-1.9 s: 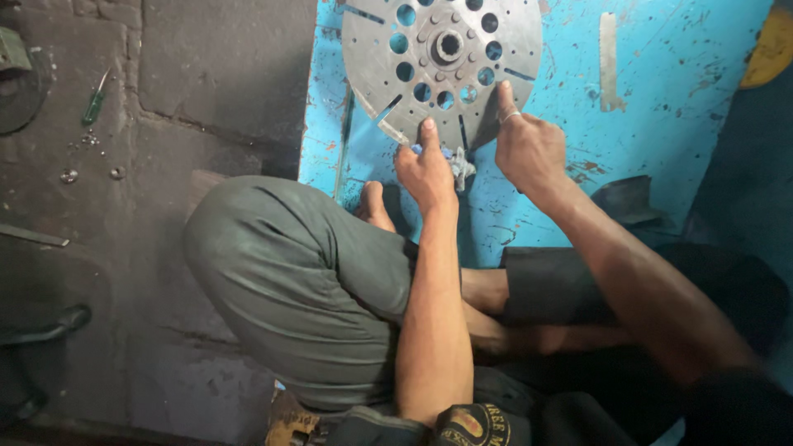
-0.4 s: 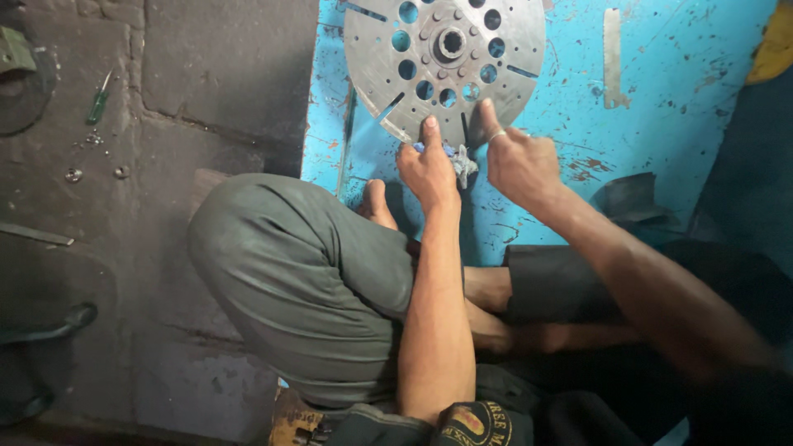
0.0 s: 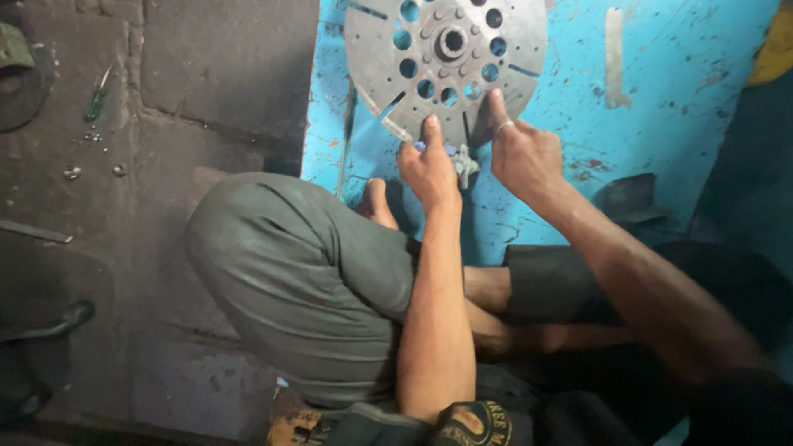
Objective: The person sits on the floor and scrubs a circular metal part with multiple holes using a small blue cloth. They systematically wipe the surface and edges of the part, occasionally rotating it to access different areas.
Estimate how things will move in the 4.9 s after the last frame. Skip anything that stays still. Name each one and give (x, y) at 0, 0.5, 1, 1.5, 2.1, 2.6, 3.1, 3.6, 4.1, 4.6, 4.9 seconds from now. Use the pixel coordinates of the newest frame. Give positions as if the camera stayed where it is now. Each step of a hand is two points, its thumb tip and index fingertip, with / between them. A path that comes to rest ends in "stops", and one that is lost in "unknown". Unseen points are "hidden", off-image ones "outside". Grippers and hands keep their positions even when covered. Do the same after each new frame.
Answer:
round perforated metal disc: (449, 45) (452, 42) (452, 40) (451, 38) (446, 41) (446, 40) (452, 35) (455, 32) (455, 32) outside outside
small blue cloth: (460, 162) (463, 160) (463, 159) (462, 157) (458, 162) (460, 162) (464, 158) (466, 155) (463, 157) (434, 113) (460, 126)
folded green-backed sandpaper: (483, 123) (480, 122) (477, 125) (474, 129) (485, 117) (488, 116) (495, 117) (501, 121) (566, 180) (647, 253) (663, 265)
left hand: (429, 118)/(420, 131) (431, 116)/(423, 133) (430, 117)/(425, 125) (431, 114)/(424, 123) (429, 116)/(424, 130) (428, 115)/(423, 129) (431, 114)/(424, 130) (432, 113)/(426, 124) (434, 116)/(433, 119) (419, 43)/(420, 69) (454, 69)/(452, 92)
right hand: (496, 140)/(494, 93) (495, 140)/(494, 93) (493, 143)/(490, 97) (492, 142)/(492, 94) (492, 139)/(490, 93) (494, 138)/(496, 93) (501, 141)/(500, 97) (505, 153)/(505, 106) (514, 150)/(516, 114) (667, 217)/(677, 176) (679, 240)/(695, 197)

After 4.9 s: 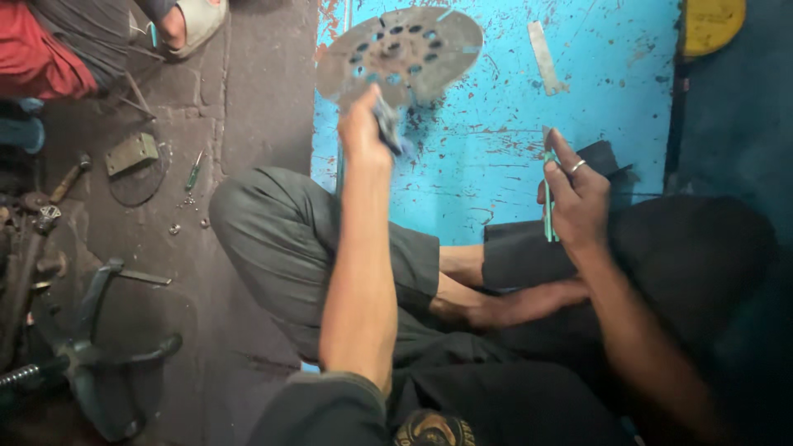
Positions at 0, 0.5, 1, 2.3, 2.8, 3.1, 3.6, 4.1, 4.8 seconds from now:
round perforated metal disc: (398, 55) (408, 96) (408, 96) (403, 93) (417, 110) (414, 108) (417, 99) stops
small blue cloth: (390, 126) (441, 204) (439, 73) (417, 133) hidden hidden hidden hidden hidden
folded green-backed sandpaper: (549, 192) (535, 186) (535, 170) (527, 184) hidden hidden hidden hidden hidden
left hand: (374, 89)/(377, 104) (428, 159)/(441, 184) (453, 79)/(438, 50) (418, 114)/(421, 98) (422, 112)/(415, 89) (421, 103)/(421, 74) (431, 83)/(431, 51) (430, 75)/(429, 48) (389, 59)/(386, 39)
right hand: (548, 166)/(551, 133) (535, 158)/(538, 128) (534, 142)/(535, 118) (524, 157)/(525, 133) (453, 171)/(450, 142) (446, 162)/(439, 137) (446, 173)/(434, 143) (447, 165)/(437, 133) (455, 154)/(449, 126)

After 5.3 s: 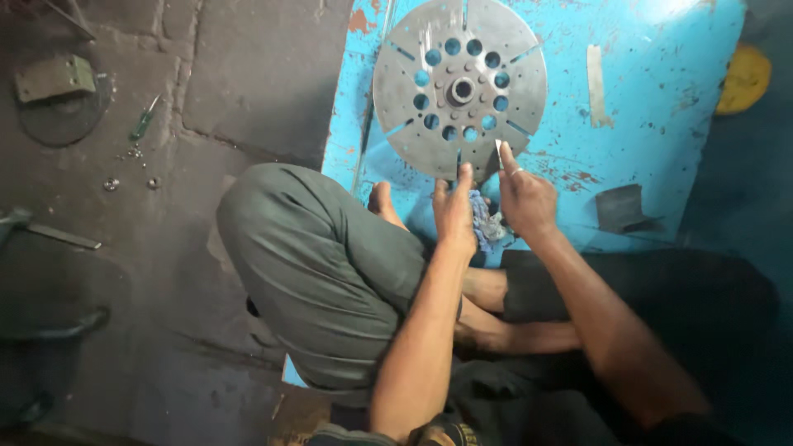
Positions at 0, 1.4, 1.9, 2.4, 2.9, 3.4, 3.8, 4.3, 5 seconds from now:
small blue cloth: (487, 223) (488, 210) (486, 208) (487, 208) (489, 203) (494, 203) (495, 205) stops
left hand: (462, 168)/(463, 169) (453, 161)/(473, 170) (454, 162)/(474, 169) (453, 162)/(470, 170) (453, 157)/(466, 156) (460, 160)/(478, 167) (464, 159)/(481, 174) (463, 164)/(475, 169) (466, 163)/(479, 180)
right hand: (501, 172)/(504, 141) (514, 196)/(516, 153) (506, 202)/(498, 158) (507, 197)/(495, 164) (508, 195)/(495, 152) (512, 170)/(508, 131) (505, 173)/(502, 137) (501, 170)/(497, 135) (500, 167)/(497, 132)

